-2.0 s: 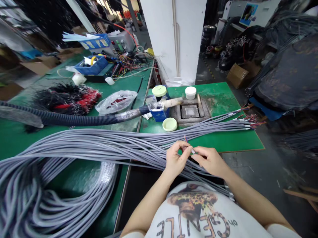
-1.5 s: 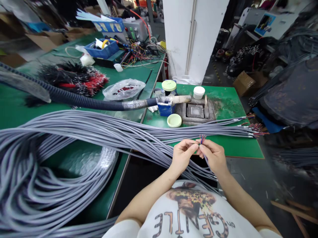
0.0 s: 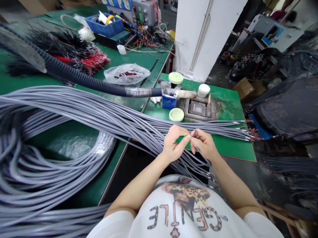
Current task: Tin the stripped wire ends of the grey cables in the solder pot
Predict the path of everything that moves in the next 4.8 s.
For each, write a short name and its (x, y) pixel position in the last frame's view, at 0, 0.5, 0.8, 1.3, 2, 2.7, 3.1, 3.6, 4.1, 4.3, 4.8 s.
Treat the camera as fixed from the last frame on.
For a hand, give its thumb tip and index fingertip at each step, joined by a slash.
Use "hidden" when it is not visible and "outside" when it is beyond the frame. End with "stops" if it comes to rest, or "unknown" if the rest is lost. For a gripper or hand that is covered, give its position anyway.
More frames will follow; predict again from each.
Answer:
grey cable with stripped wire ends: (199, 149) (202, 145) (201, 146) (204, 142) (203, 136) (217, 125) (216, 123) (216, 123) (215, 123) (218, 129) (209, 149)
left hand: (189, 138)/(190, 138) (180, 127)/(180, 127) (179, 126)/(178, 129) (179, 130)/(181, 126) (180, 131)/(182, 130) (180, 131)/(181, 131) (180, 131)/(181, 131) (180, 131)/(181, 131) (180, 131)/(182, 131) (180, 131)/(182, 131) (190, 134)/(189, 128)
right hand: (191, 138)/(192, 140) (182, 124)/(185, 126) (180, 125)/(183, 128) (182, 115)/(185, 117) (180, 113)/(183, 115) (202, 108)/(204, 109) (203, 109)/(204, 109) (203, 109)/(204, 109) (203, 109)/(204, 109) (203, 109)/(206, 110) (193, 127)/(196, 132)

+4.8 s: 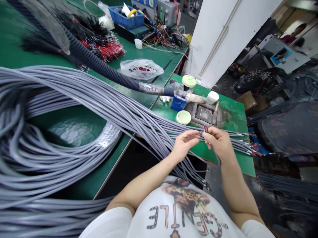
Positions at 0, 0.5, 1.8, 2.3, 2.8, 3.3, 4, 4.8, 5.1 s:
grey cable with stripped wire ends: (218, 159) (215, 159) (207, 168) (201, 166) (195, 155) (214, 150) (214, 120) (217, 119) (226, 118)
left hand: (198, 140)/(198, 133) (207, 143)/(207, 140) (208, 159)/(210, 164) (200, 150)/(204, 153) (191, 138)/(193, 138) (187, 134)/(189, 131) (182, 135)/(184, 133) stops
right hand: (203, 134)/(206, 139) (211, 145)/(207, 132) (220, 130)/(215, 134) (211, 130)/(207, 135) (202, 136)/(198, 137) (199, 138)/(196, 132) (199, 106)/(196, 107) (202, 105)/(199, 106) (218, 106)/(215, 106)

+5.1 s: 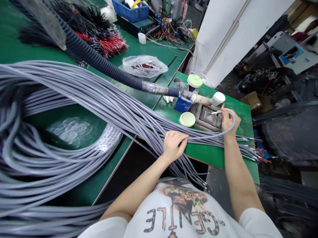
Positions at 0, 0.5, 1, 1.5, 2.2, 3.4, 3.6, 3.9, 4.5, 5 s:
grey cable with stripped wire ends: (234, 123) (230, 121) (229, 121) (203, 158) (205, 171) (214, 182) (217, 184) (214, 186) (211, 195) hidden
grey cable with stripped wire ends: hidden hidden hidden hidden hidden hidden hidden hidden (221, 154) (249, 171)
left hand: (186, 140)/(189, 138) (186, 140)/(189, 138) (186, 140)/(189, 138) (190, 143)/(196, 147) (201, 156)/(202, 154) (207, 156)/(205, 153) (211, 164)/(210, 151) (216, 160)/(215, 163) (207, 155)/(206, 152) (212, 152)/(213, 144)
right hand: (225, 110)/(221, 110) (224, 111)/(221, 111) (223, 111)/(220, 111) (207, 169)/(203, 167) (206, 179)/(204, 178) (207, 178)/(208, 176) (209, 177)/(210, 174) (210, 185)/(210, 183) (209, 181)/(205, 174) (268, 175)/(261, 167)

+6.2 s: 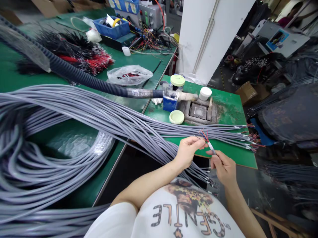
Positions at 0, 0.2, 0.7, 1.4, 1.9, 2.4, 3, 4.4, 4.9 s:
grey cable with stripped wire ends: (213, 151) (212, 155) (210, 158) (215, 156) (212, 149) (214, 150) (206, 156) (212, 144) (213, 144)
left hand: (204, 141)/(202, 145) (203, 142)/(201, 146) (203, 147)/(201, 148) (206, 145)/(203, 146) (203, 144)/(200, 143) (203, 144)/(201, 144) (187, 138)/(187, 137) (185, 142)/(188, 140) (185, 142)/(188, 141)
right hand: (213, 156)/(207, 154) (212, 160)/(205, 157) (210, 162)/(202, 159) (211, 158)/(206, 151) (207, 150)/(203, 142) (205, 147)/(205, 142) (190, 118)/(192, 121) (204, 107)/(205, 109) (204, 109)/(205, 110)

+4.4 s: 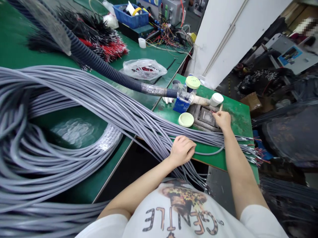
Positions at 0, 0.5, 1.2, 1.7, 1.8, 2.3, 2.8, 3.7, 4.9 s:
grey cable with stripped wire ends: (217, 152) (217, 152) (219, 153) (219, 156) (220, 160) (218, 177) (221, 147) (222, 171) (208, 165)
left hand: (193, 148)/(197, 147) (193, 148)/(197, 147) (193, 148)/(197, 147) (194, 148)/(196, 147) (194, 148)/(196, 147) (208, 142)/(206, 135) (213, 148)/(213, 143) (217, 155)/(219, 158) (199, 149)/(204, 152)
right hand: (214, 114)/(215, 116) (213, 115)/(213, 117) (216, 114)/(216, 117) (214, 115)/(214, 119) (214, 118)/(214, 122) (211, 135)/(211, 142) (220, 146)/(216, 134) (219, 137)/(216, 145) (215, 147)/(213, 148)

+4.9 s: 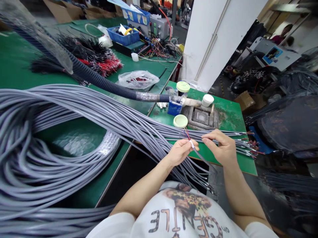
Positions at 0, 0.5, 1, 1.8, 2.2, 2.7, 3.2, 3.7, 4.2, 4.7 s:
grey cable with stripped wire ends: (201, 157) (199, 164) (202, 161) (219, 131) (212, 127) (209, 127) (219, 121) (216, 120) (229, 132) (215, 171)
left hand: (191, 143)/(196, 147) (192, 150)/(197, 156) (194, 145)/(199, 147) (184, 143)/(186, 142) (185, 144)/(187, 143) (185, 145)/(187, 143) (184, 144)/(186, 142) (184, 145)/(186, 141) (185, 145)/(188, 141) (207, 147)/(211, 153)
right hand: (205, 139)/(202, 140) (198, 139)/(196, 140) (204, 141)/(201, 140) (197, 115)/(193, 114) (187, 111)/(186, 112) (184, 111)/(184, 113) (206, 105)/(206, 106) (208, 107)/(208, 108) (213, 115)/(210, 113) (210, 162)/(208, 159)

